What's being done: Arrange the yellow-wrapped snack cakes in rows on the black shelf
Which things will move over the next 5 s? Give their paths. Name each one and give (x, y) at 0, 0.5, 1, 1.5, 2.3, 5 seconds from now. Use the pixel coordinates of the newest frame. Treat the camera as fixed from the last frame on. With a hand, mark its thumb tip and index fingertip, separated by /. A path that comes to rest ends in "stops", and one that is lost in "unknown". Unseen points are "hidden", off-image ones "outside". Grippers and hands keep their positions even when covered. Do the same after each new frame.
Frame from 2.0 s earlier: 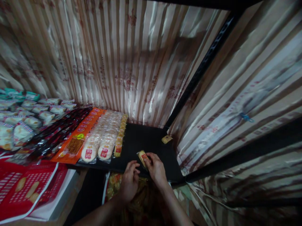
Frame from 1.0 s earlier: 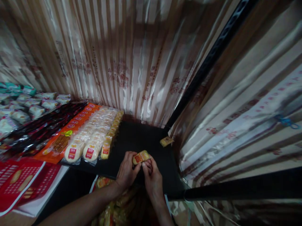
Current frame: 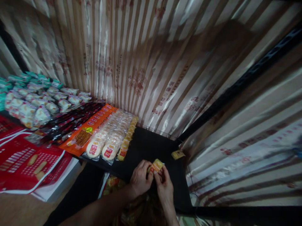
yellow-wrapped snack cake: (156, 166) (125, 155) (120, 152) (121, 151) (124, 149) (124, 147)
left hand: (151, 172)/(153, 167) (123, 172)/(127, 161) (116, 173)/(122, 160) (118, 172)/(123, 156) (121, 166)/(124, 155) (126, 165)/(125, 157)
right hand: (156, 170)/(161, 164) (127, 163)/(129, 153) (123, 159)/(125, 150) (130, 150)/(131, 145) (134, 136)/(133, 133) (146, 123)/(141, 122)

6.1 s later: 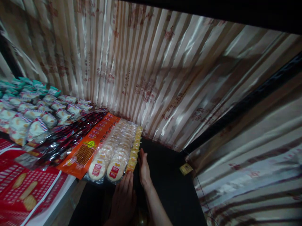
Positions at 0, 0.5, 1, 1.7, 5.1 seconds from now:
yellow-wrapped snack cake: (186, 169) (186, 169) (186, 169) (172, 183) (141, 134)
left hand: (130, 189)/(133, 176) (130, 187)/(134, 175) (131, 191)/(134, 178) (131, 200)/(135, 188) unknown
right hand: (146, 154)/(141, 148) (146, 147)/(140, 143) (161, 161)/(161, 156) (175, 191)/(172, 186) unknown

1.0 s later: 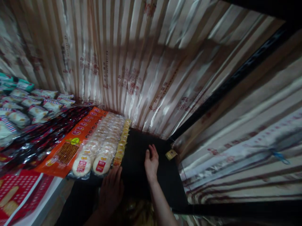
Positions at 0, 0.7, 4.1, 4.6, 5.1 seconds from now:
yellow-wrapped snack cake: (171, 154) (158, 168) (132, 126) stops
left hand: (119, 180)/(122, 168) (118, 189)/(122, 177) unknown
right hand: (148, 150)/(149, 145) (160, 175)/(158, 171) unknown

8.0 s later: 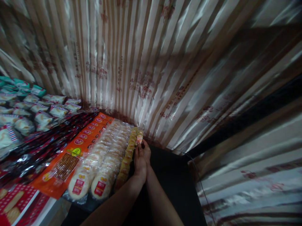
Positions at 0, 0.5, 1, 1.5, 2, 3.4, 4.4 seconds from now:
yellow-wrapped snack cake: hidden hidden hidden hidden hidden outside (140, 149)

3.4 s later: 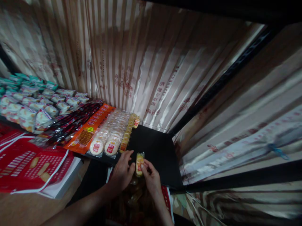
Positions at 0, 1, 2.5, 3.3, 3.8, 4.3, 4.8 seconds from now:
yellow-wrapped snack cake: (140, 164) (138, 129) (136, 127) stops
yellow-wrapped snack cake: hidden hidden hidden hidden hidden (130, 193) (138, 177)
left hand: (133, 164)/(135, 152) (139, 136)/(138, 132) (140, 135)/(137, 131) (120, 194)/(128, 185) (119, 192)/(126, 188) (127, 189)/(129, 193) (132, 164)/(135, 166)
right hand: (141, 165)/(141, 160) (139, 129)/(139, 127) (138, 127)/(141, 124) unknown

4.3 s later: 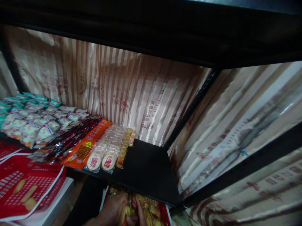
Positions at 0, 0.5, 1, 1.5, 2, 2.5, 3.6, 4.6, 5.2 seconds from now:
yellow-wrapped snack cake: (126, 210) (134, 188) (140, 175) (139, 171) (138, 157) (133, 144) stops
left hand: (124, 205)/(126, 210) (128, 175)/(132, 177) (131, 171)/(132, 173) (133, 173)/(133, 176) (133, 172)/(133, 167) (134, 155)/(132, 151) unknown
right hand: (130, 212)/(133, 195) (135, 198)/(137, 182) (151, 176)/(146, 171) (141, 170)/(144, 166) (139, 156)/(143, 152) (134, 145)/(136, 140) (133, 140)/(135, 140) (144, 148)/(143, 146) unknown

